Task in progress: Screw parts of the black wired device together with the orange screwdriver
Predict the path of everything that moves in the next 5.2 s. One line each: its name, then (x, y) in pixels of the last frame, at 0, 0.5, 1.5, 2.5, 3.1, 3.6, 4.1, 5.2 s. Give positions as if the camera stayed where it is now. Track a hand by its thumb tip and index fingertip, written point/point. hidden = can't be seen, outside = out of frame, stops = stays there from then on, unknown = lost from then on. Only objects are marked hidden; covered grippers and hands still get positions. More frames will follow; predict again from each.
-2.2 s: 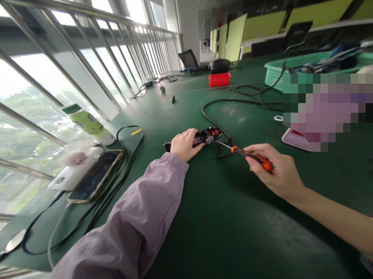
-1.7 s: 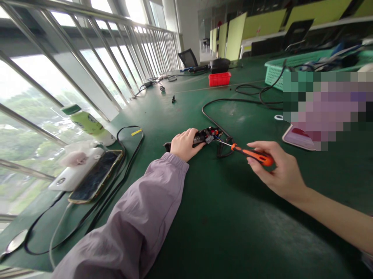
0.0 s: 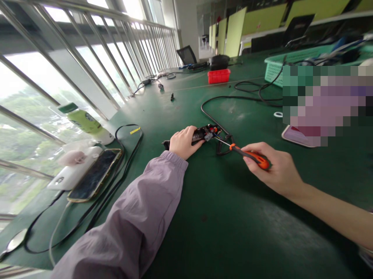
right hand: (245, 159)/(243, 154) (244, 161)/(242, 156) (244, 161)/(241, 156) (248, 154)/(246, 144) (249, 154)/(247, 146) (249, 154)/(248, 147) (251, 155)/(252, 140) (249, 157)/(249, 147)

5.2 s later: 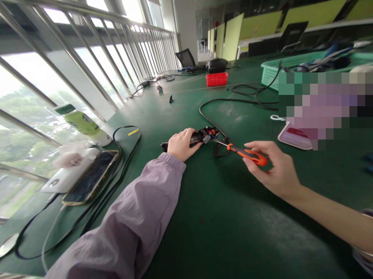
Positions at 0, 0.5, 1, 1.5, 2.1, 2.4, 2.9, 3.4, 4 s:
orange and black screwdriver: (240, 151) (240, 154) (240, 150) (240, 146) (240, 154) (240, 150) (236, 157) (231, 157) (226, 160)
black wired device: (195, 138) (194, 139) (195, 139) (195, 139) (195, 139) (195, 138) (195, 139) (191, 141) (123, 137)
left hand: (201, 143)/(195, 135) (201, 143)/(194, 134) (201, 143)/(195, 134) (201, 143)/(194, 134) (201, 143)/(194, 134) (201, 143)/(194, 134) (201, 143)/(194, 134) (194, 145)/(189, 138) (135, 138)/(124, 133)
right hand: (246, 159)/(246, 149) (244, 160)/(243, 153) (247, 158)/(248, 142) (248, 157)/(248, 144) (244, 160)/(242, 151) (245, 160)/(243, 150) (244, 159)/(241, 150) (240, 164)/(234, 157) (238, 168)/(230, 163)

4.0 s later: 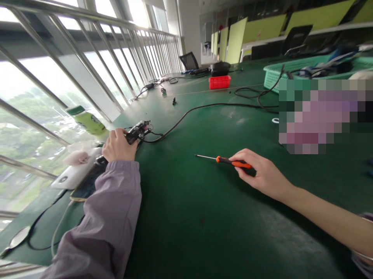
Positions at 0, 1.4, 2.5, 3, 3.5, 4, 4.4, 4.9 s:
orange and black screwdriver: (227, 161) (229, 166) (243, 144) (239, 143) (232, 150) (229, 157) (230, 160) (250, 142)
black wired device: (129, 137) (206, 135) (206, 135) (206, 135) (205, 139) stops
left hand: (140, 138)/(130, 133) (153, 142)/(164, 136) (199, 154)/(211, 147) (199, 152)/(206, 150) (205, 144)/(209, 143) (213, 139)/(215, 137) (213, 141)/(218, 136) (208, 153)/(211, 150)
right hand: (239, 169)/(231, 164) (242, 173)/(226, 166) (247, 152)/(243, 146) (242, 154)/(237, 150) (238, 161)/(229, 154) (238, 160)/(230, 156) (232, 169)/(227, 165) (248, 151)/(245, 147)

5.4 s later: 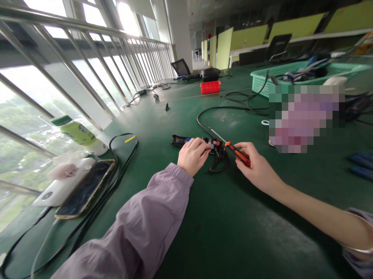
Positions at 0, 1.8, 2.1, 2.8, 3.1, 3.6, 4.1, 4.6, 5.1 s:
orange and black screwdriver: (232, 148) hidden (164, 247) (240, 153) (242, 154) (244, 155) (242, 155) stops
left hand: (210, 150)/(210, 150) (146, 115)/(145, 116) (160, 117)/(166, 116) (197, 153)/(194, 139) (197, 153)/(195, 144) stops

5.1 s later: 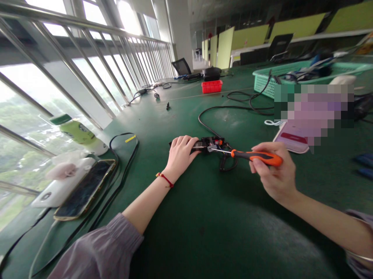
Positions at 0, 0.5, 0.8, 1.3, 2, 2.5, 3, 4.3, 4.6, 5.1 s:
orange and black screwdriver: (245, 156) (239, 159) (240, 160) (239, 160) (238, 160) (236, 160) (236, 168) (236, 166) (236, 167) (238, 164)
right hand: (252, 160)/(253, 152) (245, 169)/(248, 157) (246, 170)/(250, 156) (246, 170)/(249, 158) (244, 171)/(247, 159) (244, 172)/(246, 159) (238, 176)/(239, 168) (238, 175)/(239, 164) (237, 175)/(237, 163) (240, 172)/(242, 157)

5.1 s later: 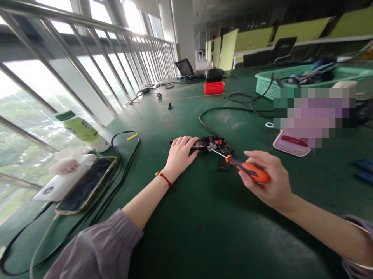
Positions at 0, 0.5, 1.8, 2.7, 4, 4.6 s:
right hand: (240, 172)/(242, 157) (241, 175)/(238, 166) (240, 176)/(239, 167) (240, 173)/(241, 162) (240, 172)/(243, 160) (235, 178)/(239, 165)

